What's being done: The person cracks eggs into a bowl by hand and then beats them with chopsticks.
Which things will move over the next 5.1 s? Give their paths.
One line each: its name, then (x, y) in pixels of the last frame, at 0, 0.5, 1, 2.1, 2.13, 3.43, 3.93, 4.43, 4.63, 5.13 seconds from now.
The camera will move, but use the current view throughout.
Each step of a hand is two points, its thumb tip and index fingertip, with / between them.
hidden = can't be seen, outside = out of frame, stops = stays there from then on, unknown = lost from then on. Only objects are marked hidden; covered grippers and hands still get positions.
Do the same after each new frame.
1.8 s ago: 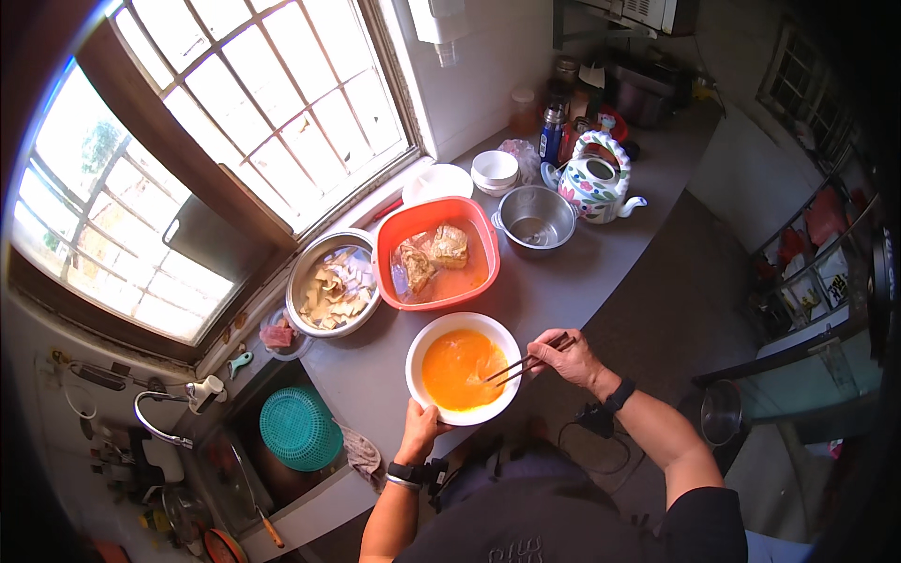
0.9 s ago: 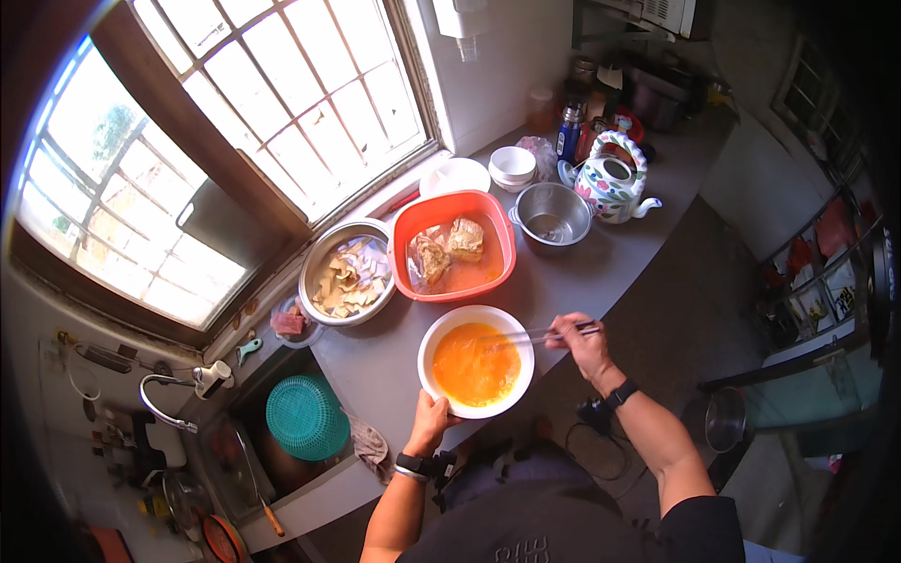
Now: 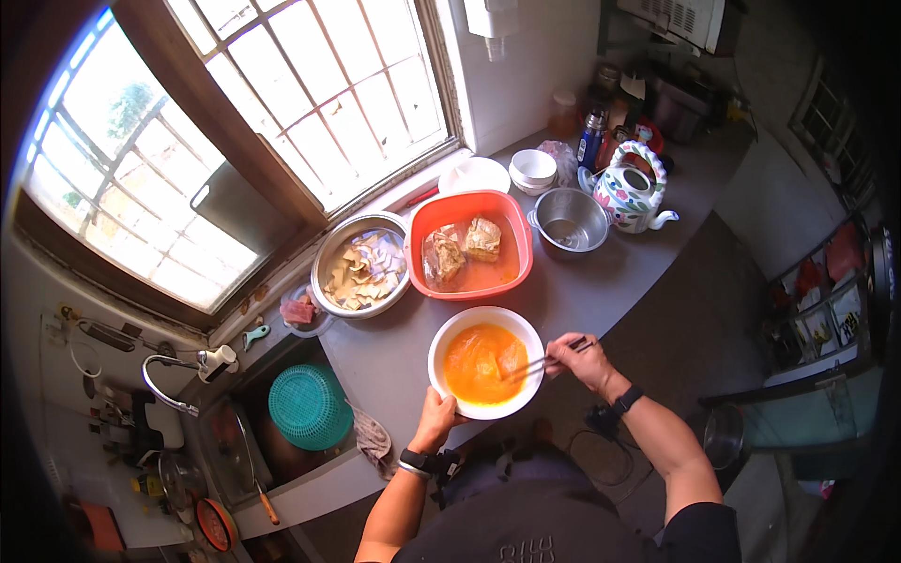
pair of dark chopsticks: (548, 360) (560, 352) (548, 329) (540, 314) (539, 321) (524, 312) (530, 327) (536, 329) (537, 335) (528, 321)
left hand: (456, 395)/(465, 380) (460, 391)/(465, 376) (461, 392)/(466, 376) (345, 429)/(342, 427) (349, 430)/(347, 428) (463, 386)/(467, 375) (464, 388)/(465, 375) (461, 388)/(466, 379) (466, 389)/(469, 379) (461, 403)/(459, 397)
right hand: (552, 345)/(550, 351) (566, 334)/(564, 342) (567, 310)/(567, 319) (556, 301)/(555, 308) (552, 308)/(552, 314) (539, 296)/(539, 302) (539, 301)/(538, 307) (539, 306)/(541, 313) (544, 306)/(547, 315) (539, 310)/(537, 316)

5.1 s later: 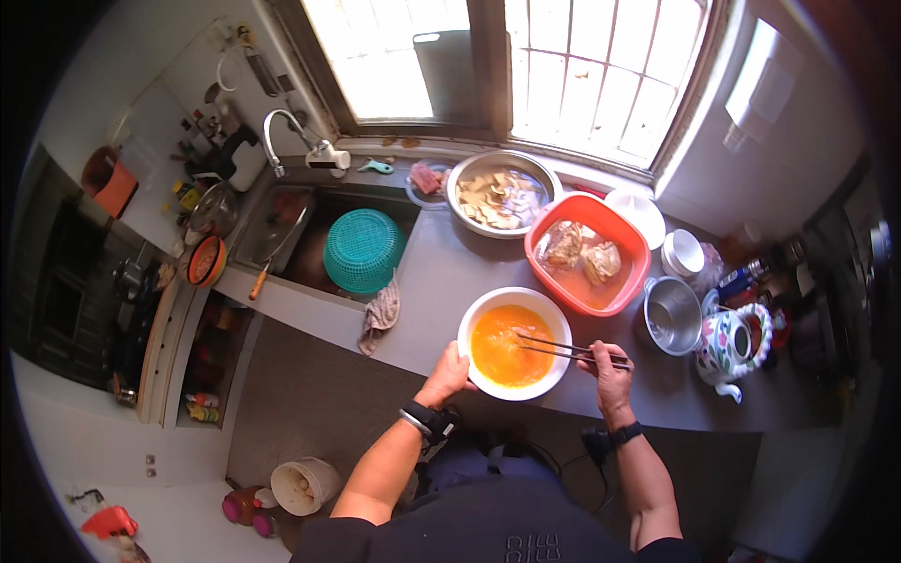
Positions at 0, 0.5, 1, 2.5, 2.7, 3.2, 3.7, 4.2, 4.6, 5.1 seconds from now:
pair of dark chopsticks: (573, 350) (577, 363) (566, 367) (558, 363) (560, 358) (565, 355) (576, 348) (564, 362) (580, 358) (570, 372)
left hand: (469, 354)/(472, 350) (474, 352)/(480, 346) (480, 351)/(488, 346) (487, 347)/(496, 343) (490, 344)/(499, 342) (486, 345)/(494, 339) (484, 350)/(493, 345) (470, 352)/(473, 346) stops
right hand: (588, 351)/(582, 354) (604, 343)/(598, 346) (595, 350)/(590, 352) (593, 342)/(590, 346) (591, 346)/(587, 349) (605, 333)/(598, 335) (599, 342)/(595, 346) (585, 346)/(580, 351) (599, 347)/(594, 352) (584, 358)/(578, 365)

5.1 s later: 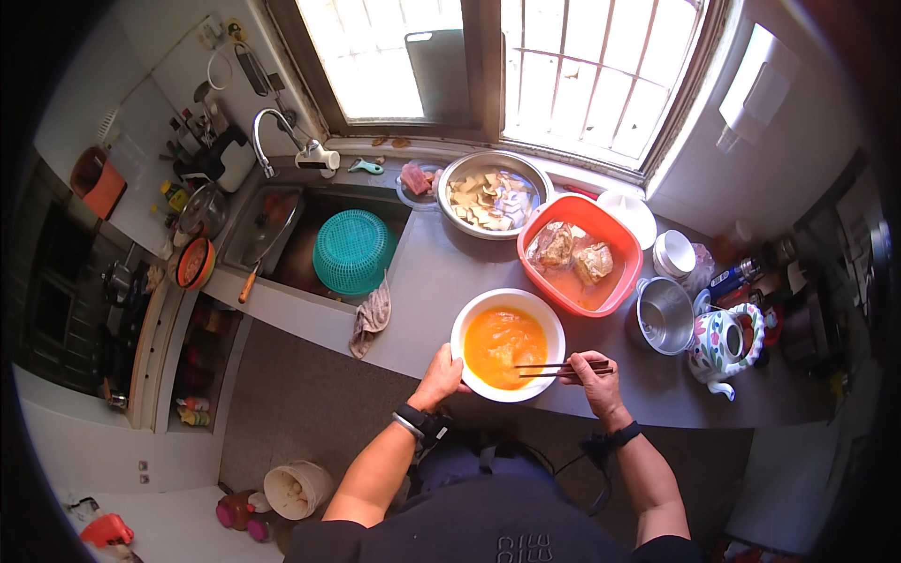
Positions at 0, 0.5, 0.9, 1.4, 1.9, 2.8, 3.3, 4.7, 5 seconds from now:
pair of dark chopsticks: (563, 370) (580, 350) (565, 353) (545, 355) stops
left hand: (462, 355)/(465, 348) (464, 355)/(466, 348) (470, 347)/(471, 343) (373, 376)/(369, 363) (208, 453)/(205, 448) (163, 412)/(157, 409) (152, 391)/(151, 394) (195, 420)/(199, 418) (215, 402)/(212, 393)
right hand: (577, 355)/(570, 362) (590, 341)/(583, 347) (590, 346)/(585, 344) (514, 421)/(510, 412) (149, 256)/(144, 213) (130, 150)/(128, 130) (134, 151)/(132, 132) (213, 328)/(219, 328) (263, 313)/(274, 305)

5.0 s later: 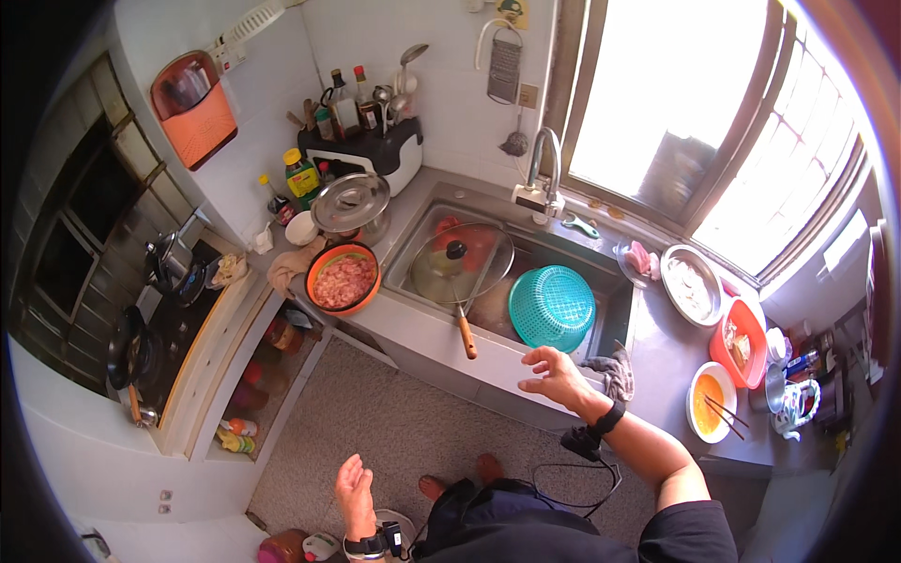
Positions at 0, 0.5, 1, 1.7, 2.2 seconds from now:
metal spatula with wooden handle: (458, 301) (456, 296) (479, 298) (407, 352) (161, 336)
left hand: (368, 472)/(359, 459) (367, 488)/(361, 480) (378, 483)/(374, 478) (370, 492)/(366, 485) (287, 539)/(283, 535)
right hand: (521, 378)/(526, 367) (457, 338)/(469, 340) (517, 295)/(538, 308) (497, 309)/(499, 323) (181, 319)/(193, 322)

